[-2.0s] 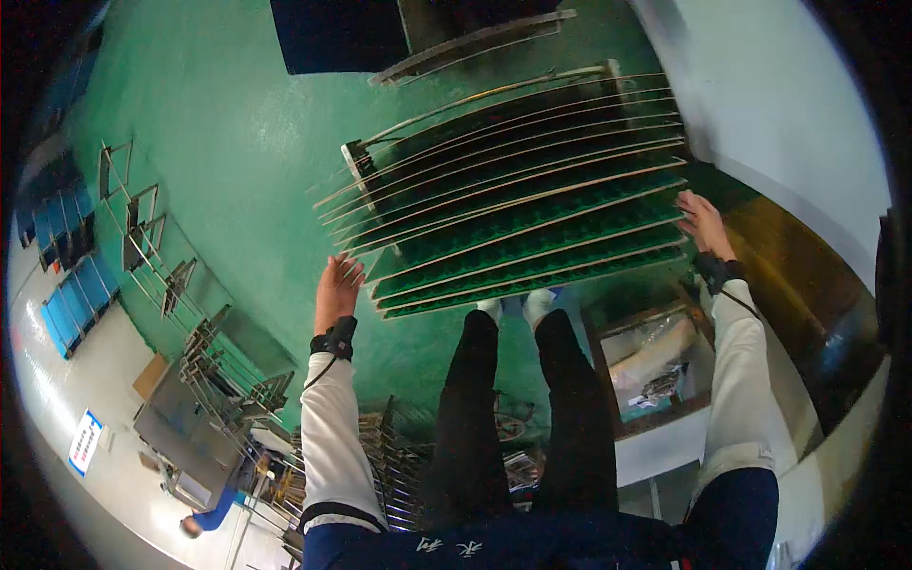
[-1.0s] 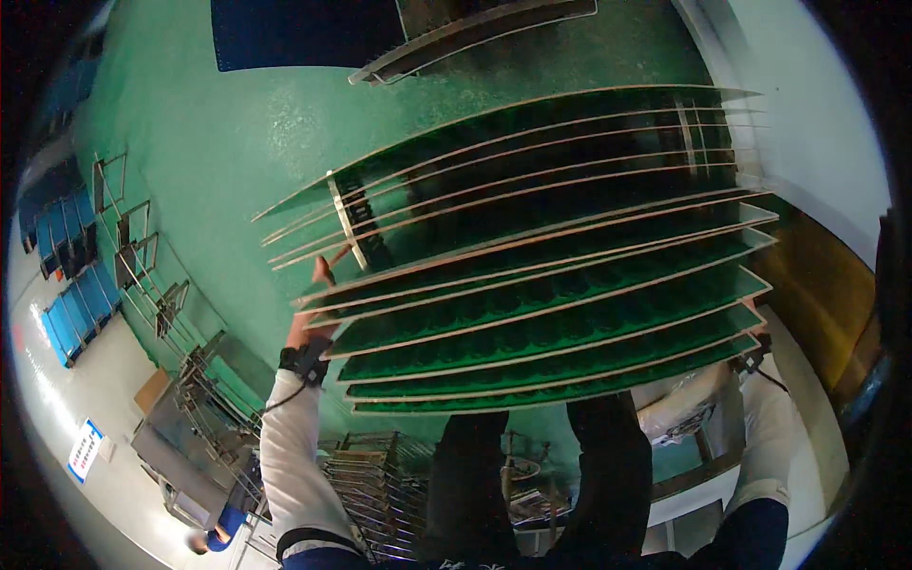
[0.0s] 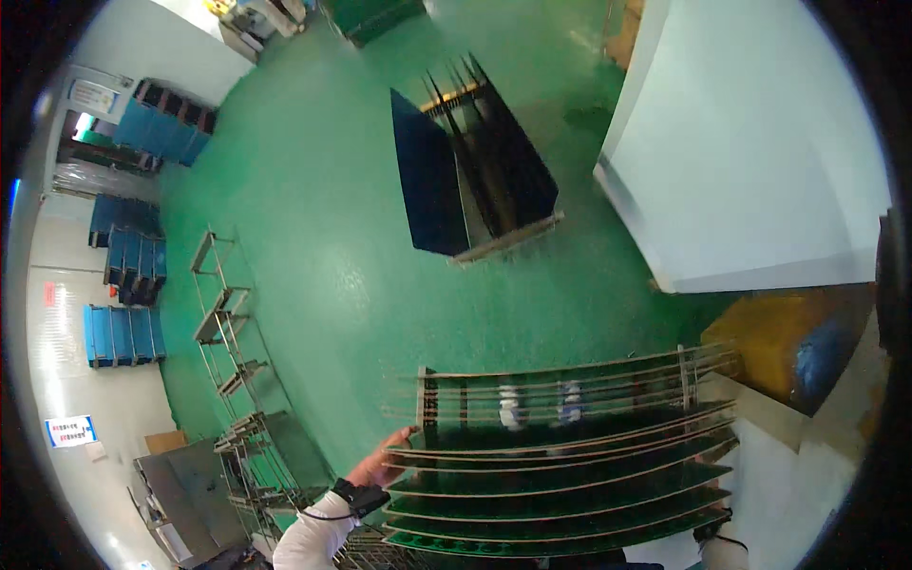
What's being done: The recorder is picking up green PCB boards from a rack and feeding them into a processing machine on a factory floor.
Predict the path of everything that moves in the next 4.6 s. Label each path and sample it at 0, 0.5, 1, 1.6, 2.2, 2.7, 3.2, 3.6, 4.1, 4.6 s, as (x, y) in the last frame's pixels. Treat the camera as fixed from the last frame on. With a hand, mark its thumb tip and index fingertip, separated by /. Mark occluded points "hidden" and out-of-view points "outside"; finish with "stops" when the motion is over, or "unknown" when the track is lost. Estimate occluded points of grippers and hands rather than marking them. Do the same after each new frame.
metal rack of green PCB boards: (559, 449) (580, 496) outside outside (697, 567) (680, 552) (711, 537) stops
left hand: (398, 433)/(417, 432) (405, 461)/(422, 451) (456, 497)/(469, 503) (681, 499)/(661, 486) (751, 466)/(726, 480) (690, 433)/(691, 426) (690, 465)/(681, 446) (618, 500)/(602, 479) (583, 518)/(575, 502) (574, 506)/(572, 496)
right hand: (678, 432)/(671, 432) (704, 495)/(695, 487) outside outside outside outside outside outside outside unknown

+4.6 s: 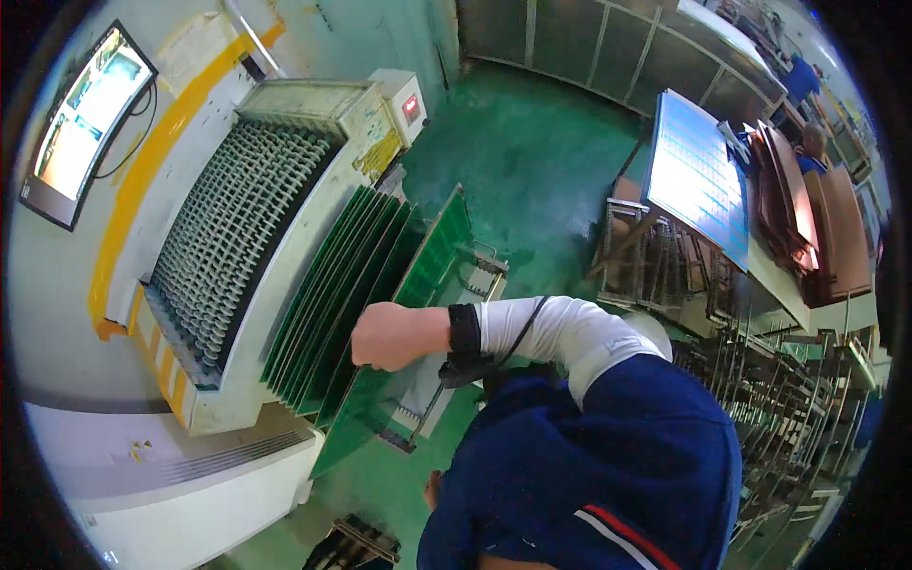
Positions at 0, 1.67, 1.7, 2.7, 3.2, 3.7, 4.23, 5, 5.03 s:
green PCB board: (403, 313) (202, 227) (202, 225) (194, 218) stops
left hand: (435, 471)/(438, 467) (470, 489)/(476, 485) (469, 488)/(474, 484) (478, 472)/(487, 467) (472, 471)/(479, 465) (495, 483)/(501, 478) (497, 488)/(501, 483) (506, 484)/(512, 480) (504, 485)/(511, 479)
right hand: (383, 359)/(380, 354) (237, 246)/(239, 244) (237, 251)/(235, 243) (235, 251)/(226, 242) (288, 286)/(283, 283) (363, 359)/(354, 352) (382, 374)/(368, 369) (383, 336)/(370, 324) (385, 336)/(373, 324)

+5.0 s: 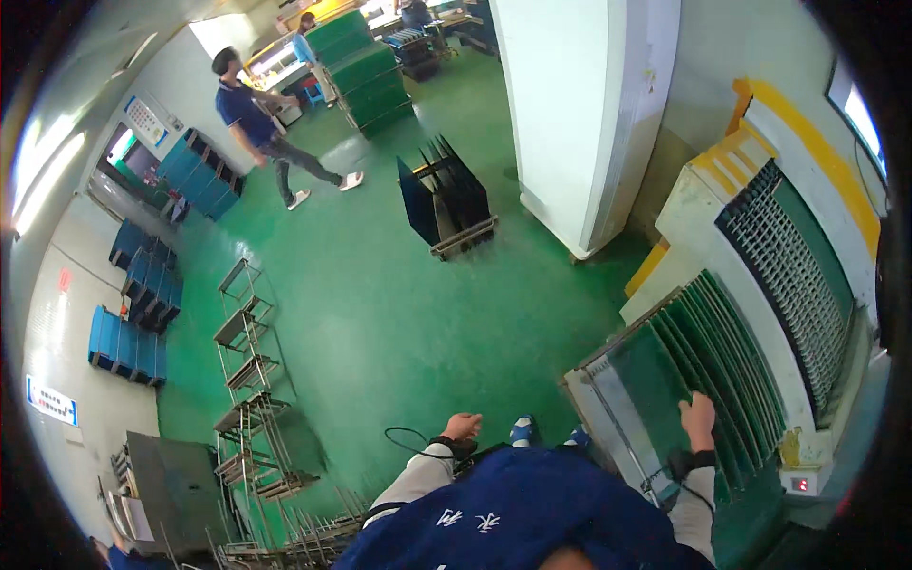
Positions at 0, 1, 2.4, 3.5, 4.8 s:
green PCB board: (658, 395) (753, 360) (798, 300) (807, 272) (807, 272)
green PCB board: hidden hidden (661, 391) (661, 391) (673, 372)
left hand: (480, 415)/(479, 421) (515, 401)/(513, 407) (519, 403)/(517, 408) (520, 405)/(516, 415) (497, 399)/(494, 409)
right hand: (685, 406)/(696, 399) (802, 429)/(806, 420) (785, 344)/(773, 344) (758, 349)/(750, 349) (698, 399)/(715, 379)

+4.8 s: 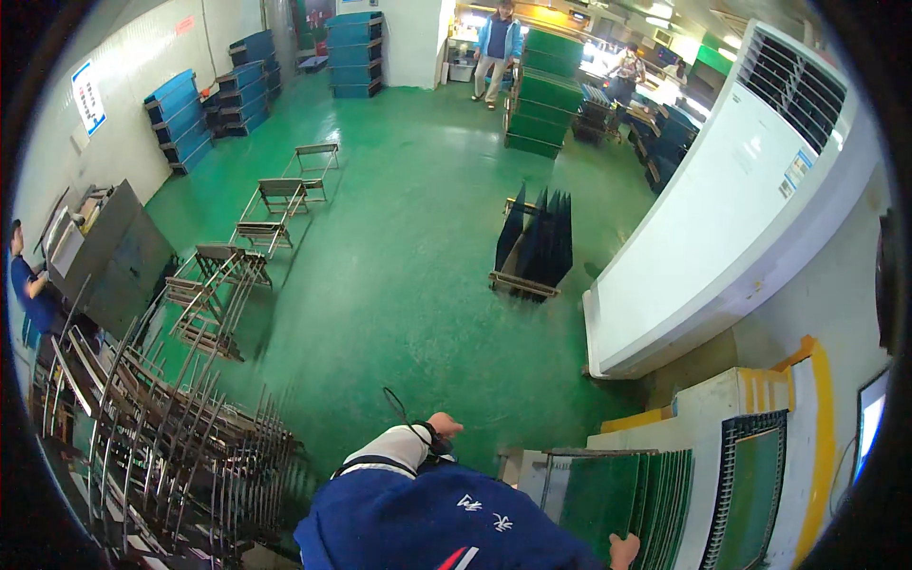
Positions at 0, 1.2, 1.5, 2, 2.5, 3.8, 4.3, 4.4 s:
green PCB board: (598, 510) (602, 512) (601, 514) (594, 518) (587, 521) (581, 517) stops
left hand: (463, 427)/(453, 433) (454, 412)/(442, 419) (449, 412)/(439, 419) (445, 416)/(437, 421) (442, 419)/(435, 424) (470, 436)/(463, 439) stops

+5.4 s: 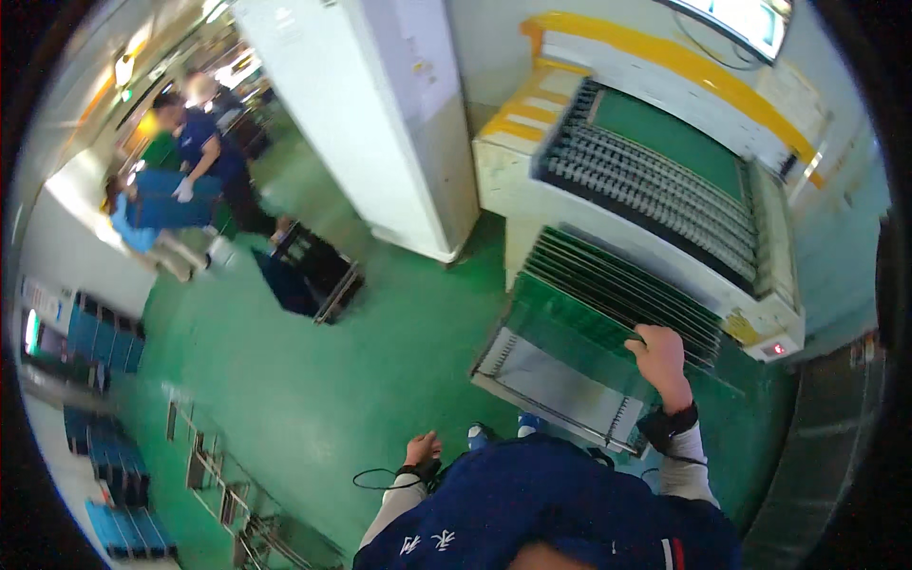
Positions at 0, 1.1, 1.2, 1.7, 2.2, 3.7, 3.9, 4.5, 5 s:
green PCB board: (584, 335) (683, 218) (683, 217) (684, 206) (684, 197) (667, 183) stops
left hand: (434, 432)/(437, 436) (442, 412)/(444, 416) (442, 413)/(444, 417) (442, 415)/(444, 419) (443, 421)/(443, 424) (442, 424)/(444, 428) (443, 423)/(444, 426) (449, 428)/(449, 433) (438, 414)/(442, 419)
right hand: (632, 344)/(642, 337) (691, 289)/(691, 289) (685, 286)/(684, 286) (682, 271)/(678, 274) (682, 259)/(678, 263) (667, 261)/(654, 268) (630, 296)/(621, 302) (607, 337)/(609, 327) (607, 340)/(611, 328)

